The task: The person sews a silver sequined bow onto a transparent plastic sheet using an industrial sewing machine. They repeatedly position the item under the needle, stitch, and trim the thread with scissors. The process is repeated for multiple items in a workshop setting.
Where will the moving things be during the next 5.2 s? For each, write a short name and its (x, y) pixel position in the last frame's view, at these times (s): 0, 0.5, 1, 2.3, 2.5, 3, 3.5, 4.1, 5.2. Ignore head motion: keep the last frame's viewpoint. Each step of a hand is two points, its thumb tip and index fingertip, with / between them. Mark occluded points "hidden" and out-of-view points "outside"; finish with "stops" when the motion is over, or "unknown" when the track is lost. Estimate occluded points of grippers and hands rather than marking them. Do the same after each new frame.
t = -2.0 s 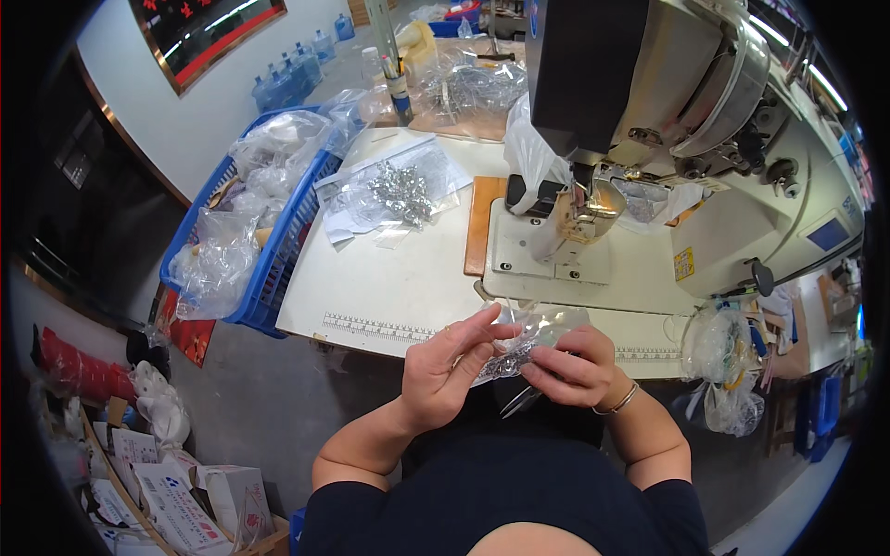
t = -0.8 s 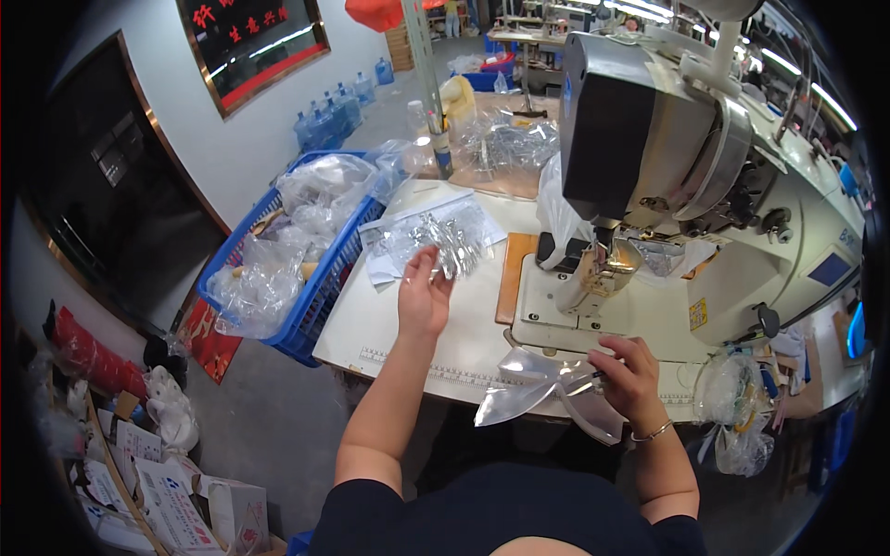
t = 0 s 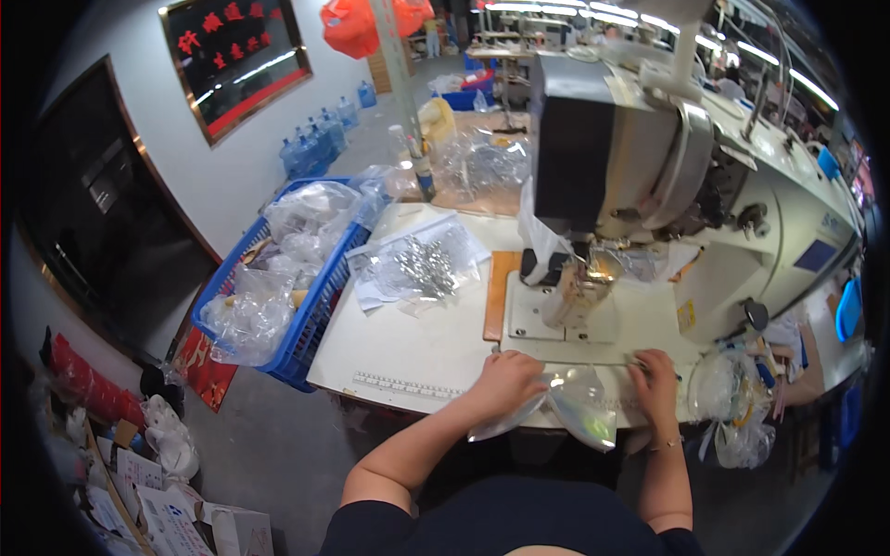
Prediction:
green and blue thread snips: (640, 364) (661, 371) stops
silver sequined bow: hidden hidden hidden hidden (653, 282) (568, 356) (563, 367) (558, 371) (531, 363)
transparent bow-shaped plastic sheet: (545, 391) (550, 394) (553, 391) (553, 389) (550, 387) (568, 378) (558, 379) (559, 380) (544, 377)
left hand: (537, 383)/(539, 364) (531, 395)/(532, 373) (547, 395)/(552, 371) (528, 398)/(545, 377) (528, 395)/(539, 376) (559, 366)/(560, 360) (547, 370)/(545, 357) (545, 371)/(548, 368) (519, 349)/(531, 345)
right hand: (632, 371)/(639, 358) (582, 396)/(586, 363) (579, 394)/(586, 380) (652, 265)/(656, 260) (654, 282)/(661, 269) (582, 369)/(582, 363) (565, 367)/(562, 350) (566, 373)/(566, 352) (575, 382)/(577, 374)

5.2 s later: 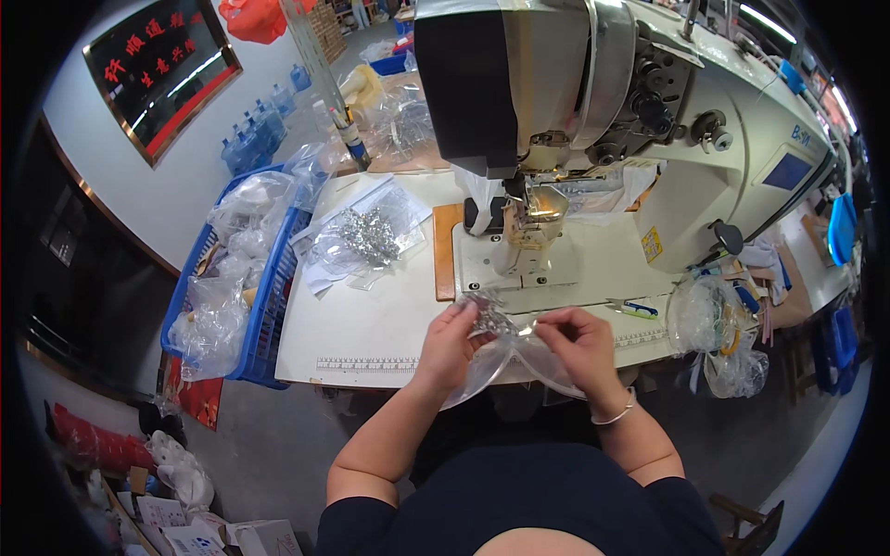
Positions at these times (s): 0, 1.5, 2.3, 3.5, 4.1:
silver sequined bow: (489, 317) (508, 325) (509, 327) (510, 334) (511, 339)
transparent bow-shaped plastic sheet: (503, 331) (510, 336) (511, 339) (513, 345) (515, 347)
left hand: (473, 304)/(487, 298) (496, 321)/(512, 321) (495, 323)/(513, 320) (501, 335)/(511, 330) (496, 336)/(507, 330)
right hand: (539, 331)/(540, 322) (521, 330)/(524, 327) (518, 332)/(527, 330) (514, 336)/(527, 333) (514, 335)/(522, 338)

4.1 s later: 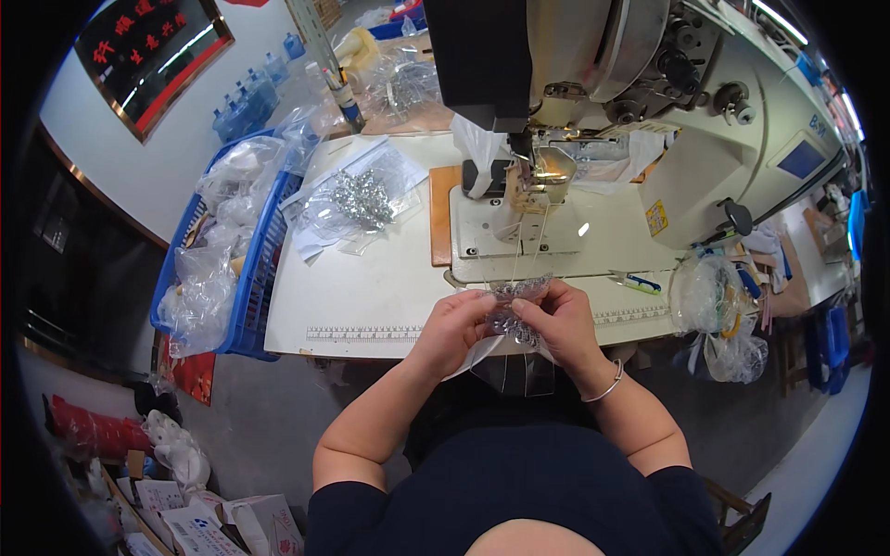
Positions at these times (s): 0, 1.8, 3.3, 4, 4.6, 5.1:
silver sequined bow: (512, 309) (518, 301) (523, 251) (527, 184) (521, 181) (519, 181)
transparent bow-shaped plastic sheet: (516, 317) (517, 305) (526, 256) (518, 190) (503, 185) (499, 186)
left hand: (496, 305)/(507, 299) (511, 297)/(509, 296) (499, 269)/(514, 224) (510, 177)/(508, 170) (510, 171)/(513, 160) (502, 165)/(503, 157)
right hand: (515, 304)/(523, 307) (587, 268)/(648, 215) (544, 238)/(557, 244) (545, 174)/(552, 186) (549, 164)/(555, 176) (548, 160)/(551, 173)

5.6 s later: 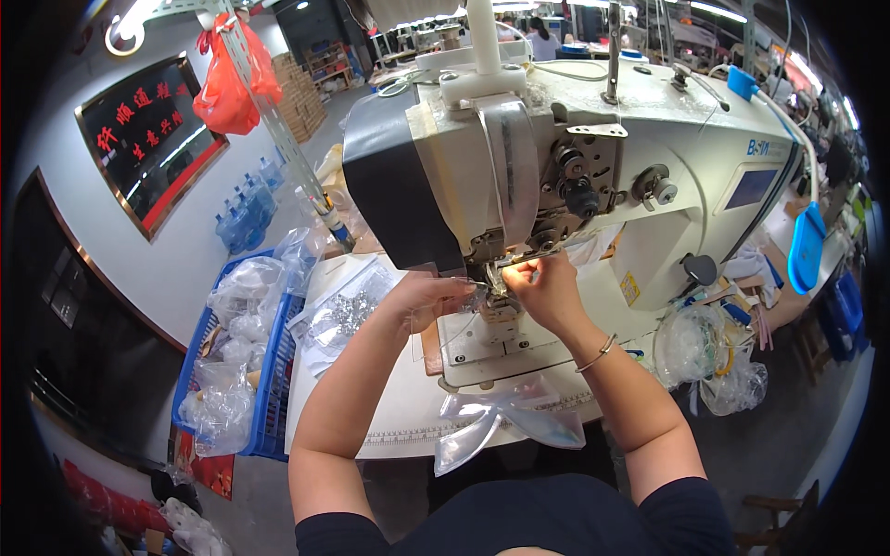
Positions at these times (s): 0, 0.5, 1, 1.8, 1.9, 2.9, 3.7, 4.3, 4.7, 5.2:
green and blue thread snips: (634, 353) (602, 349) (610, 352) (525, 396) (524, 396) (521, 395) (502, 396) (499, 398) (500, 397) (505, 405)
silver sequined bow: (488, 295) (484, 364) (472, 376) (481, 386) (481, 385) (488, 395) (480, 395) (483, 396) (484, 398) (489, 407)
transparent bow-shaped plastic sheet: (470, 303) (472, 372) (464, 393) (481, 401) (481, 401) (482, 404) (480, 406) (483, 405) (483, 407) (483, 413)
left hand: (471, 286)/(470, 272) (473, 383)/(479, 347) (469, 395)/(464, 361) (481, 409)/(477, 373) (479, 410)/(474, 374) (475, 420)/(493, 418) (474, 420)/(493, 418) (478, 421)/(496, 418) (475, 421)/(494, 419) (480, 435)/(495, 427)
right hand: (510, 272)/(520, 280) (597, 351)/(599, 332) (614, 355)/(613, 348) (506, 397)/(511, 381) (505, 399)/(511, 383) (539, 406)/(539, 389) (520, 405)/(516, 393) (521, 404)/(515, 391) (523, 405)/(517, 393) (524, 408)/(524, 397)

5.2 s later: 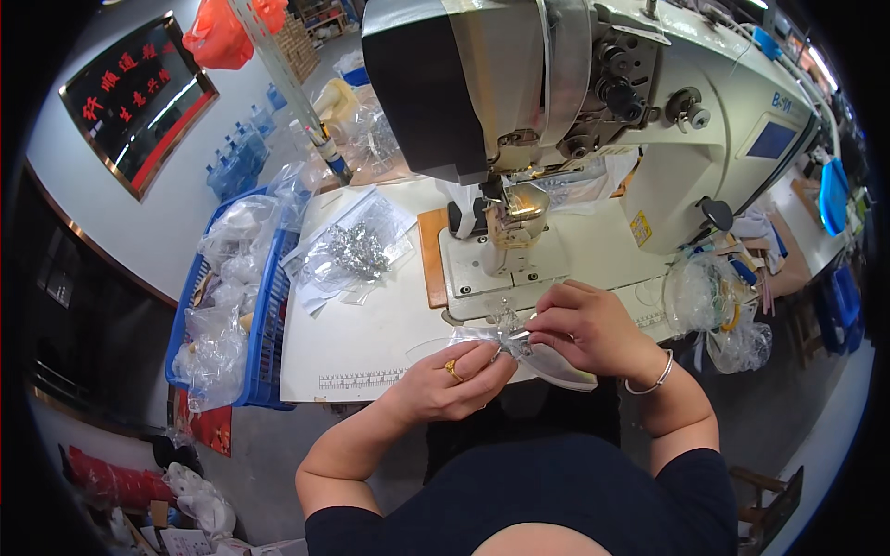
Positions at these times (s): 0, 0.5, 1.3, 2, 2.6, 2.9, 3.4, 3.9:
green and blue thread snips: (523, 335) (531, 331) (634, 246) (503, 327) (501, 331) (499, 328) (543, 326) (579, 306)
silver sequined bow: (502, 339) (508, 344) (471, 337) (480, 333) (480, 341) (477, 335) (474, 327) (471, 323)
transparent bow-shaped plastic sheet: (495, 346) (497, 351) (482, 334) (480, 343) (481, 348) (479, 341) (472, 338) (466, 334)
left hand: (492, 371)/(508, 361) (491, 375)/(508, 367) (473, 345)/(468, 315) (474, 354)/(473, 320) (476, 358)/(473, 326) (475, 353)/(470, 319) (467, 348)/(464, 313) (459, 344)/(461, 309)
right hand: (540, 341)/(540, 329) (543, 342)/(540, 328) (629, 268)/(626, 238) (514, 341)/(517, 321) (506, 338)/(511, 323) (510, 335)/(514, 318) (524, 331)/(530, 310) (564, 311)/(575, 291)

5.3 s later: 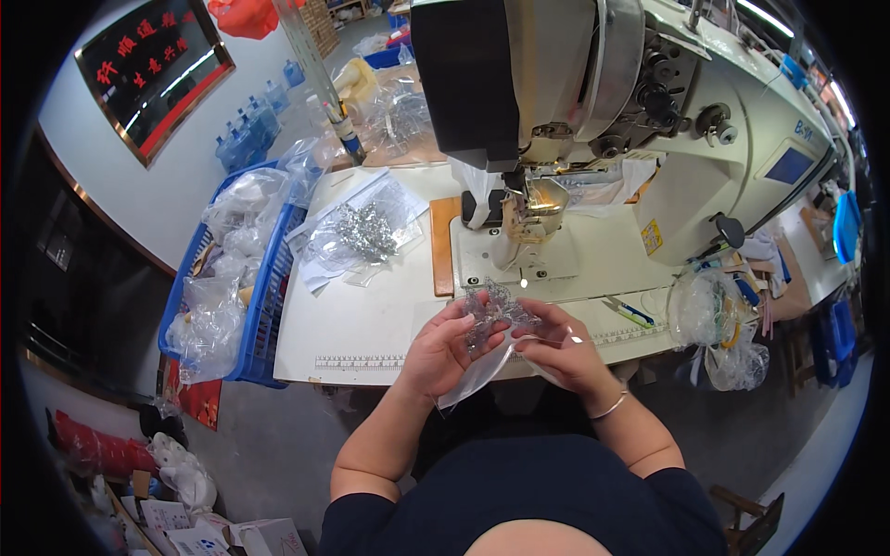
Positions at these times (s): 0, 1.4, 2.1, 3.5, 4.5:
silver sequined bow: (495, 316) (471, 316) (473, 322) (486, 331) (486, 332)
transparent bow-shaped plastic sheet: (494, 322) (459, 317) (458, 319) (465, 329) (463, 330)
left hand: (470, 319)/(487, 295) (463, 325)/(448, 284) (444, 310)/(478, 282) (459, 318)/(486, 294) (451, 319)/(482, 292)
right hand: (534, 345)/(525, 304) (528, 301)/(533, 260) (477, 307)/(476, 288) (481, 323)/(479, 301) (482, 317)/(482, 302)

